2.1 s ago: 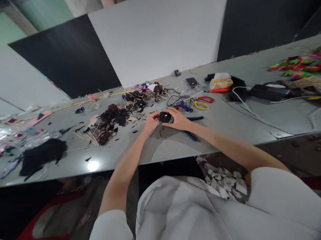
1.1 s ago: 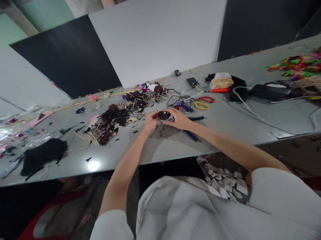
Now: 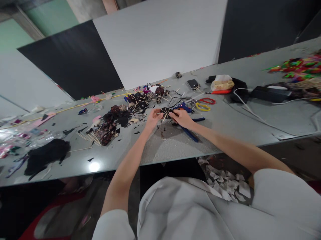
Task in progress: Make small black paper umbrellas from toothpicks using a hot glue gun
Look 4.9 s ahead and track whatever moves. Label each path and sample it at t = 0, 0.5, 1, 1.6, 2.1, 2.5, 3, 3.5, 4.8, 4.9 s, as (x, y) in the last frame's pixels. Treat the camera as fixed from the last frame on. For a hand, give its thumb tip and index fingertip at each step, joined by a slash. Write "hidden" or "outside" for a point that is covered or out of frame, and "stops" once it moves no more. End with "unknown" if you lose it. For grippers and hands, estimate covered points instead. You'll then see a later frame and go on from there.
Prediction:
small black paper umbrella with toothpick ribs: (166, 113) (167, 113) (167, 113) (168, 113) (167, 114) (163, 111) (160, 111) stops
blue hot glue gun: (184, 107) (184, 107) (184, 107) (184, 107) (184, 107) (180, 107) (181, 106) hidden (173, 104) (173, 104)
left hand: (163, 113)/(160, 111) (167, 121)/(164, 108) (166, 119)/(164, 107) (164, 118)/(165, 108) stops
right hand: (169, 113)/(174, 120) (169, 113)/(175, 121) (169, 112)/(174, 120) (170, 112)/(175, 119) (169, 115)/(175, 119) (176, 109)/(178, 107) (181, 110)/(185, 106) unknown

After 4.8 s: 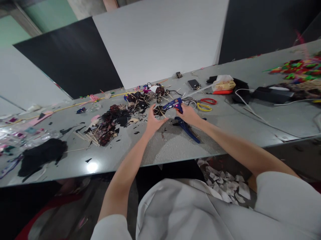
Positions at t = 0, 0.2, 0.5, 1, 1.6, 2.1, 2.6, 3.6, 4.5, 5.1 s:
left hand: (169, 118)/(157, 104) (169, 118)/(157, 104) (169, 118)/(157, 104) (168, 117)/(156, 104) (159, 110)/(158, 110) (157, 110)/(159, 112) (158, 110)/(159, 112) (158, 110)/(158, 112) (159, 111)/(159, 112) (166, 116)/(158, 108)

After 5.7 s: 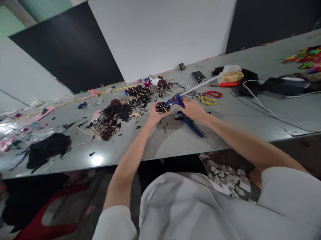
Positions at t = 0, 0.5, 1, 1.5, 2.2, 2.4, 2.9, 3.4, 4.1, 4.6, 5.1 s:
small black paper umbrella with toothpick ribs: (162, 107) (162, 107) (163, 108) (163, 108) (161, 106) (161, 105) (163, 104) (163, 104) (150, 99) (153, 99) (167, 105)
blue hot glue gun: (176, 100) (176, 101) (175, 102) (174, 104) (176, 99) (178, 96) (179, 96) (178, 97) (179, 96) (186, 98) (186, 102)
right hand: (179, 106)/(178, 100) (179, 107)/(177, 100) (179, 107)/(176, 101) (178, 108)/(175, 102) (177, 104)/(178, 99) (175, 104)/(181, 100) (176, 103)/(180, 99) (177, 103)/(180, 96) (177, 103)/(180, 98) (186, 103)/(191, 99) (178, 102)/(179, 102)

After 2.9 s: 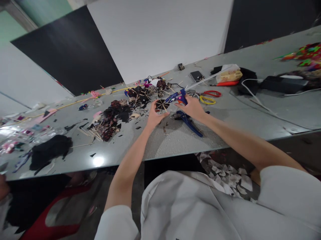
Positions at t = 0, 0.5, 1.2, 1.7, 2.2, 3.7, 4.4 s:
small black paper umbrella with toothpick ribs: (161, 105) (162, 104) (149, 100) (152, 99) (165, 105) stops
blue hot glue gun: (178, 96) (177, 97) (178, 96) (185, 98) (184, 102) stops
left hand: (170, 112)/(160, 99) (169, 110)/(159, 99) (147, 101)/(147, 102) (157, 104)/(147, 97) (171, 114)/(163, 100) (172, 116)/(171, 103) (171, 115)/(170, 103)
right hand: (175, 103)/(179, 99) (175, 104)/(179, 97) (176, 103)/(179, 98) (185, 103)/(190, 99) (177, 103)/(178, 102) (175, 108)/(172, 105) (186, 94)/(189, 106)

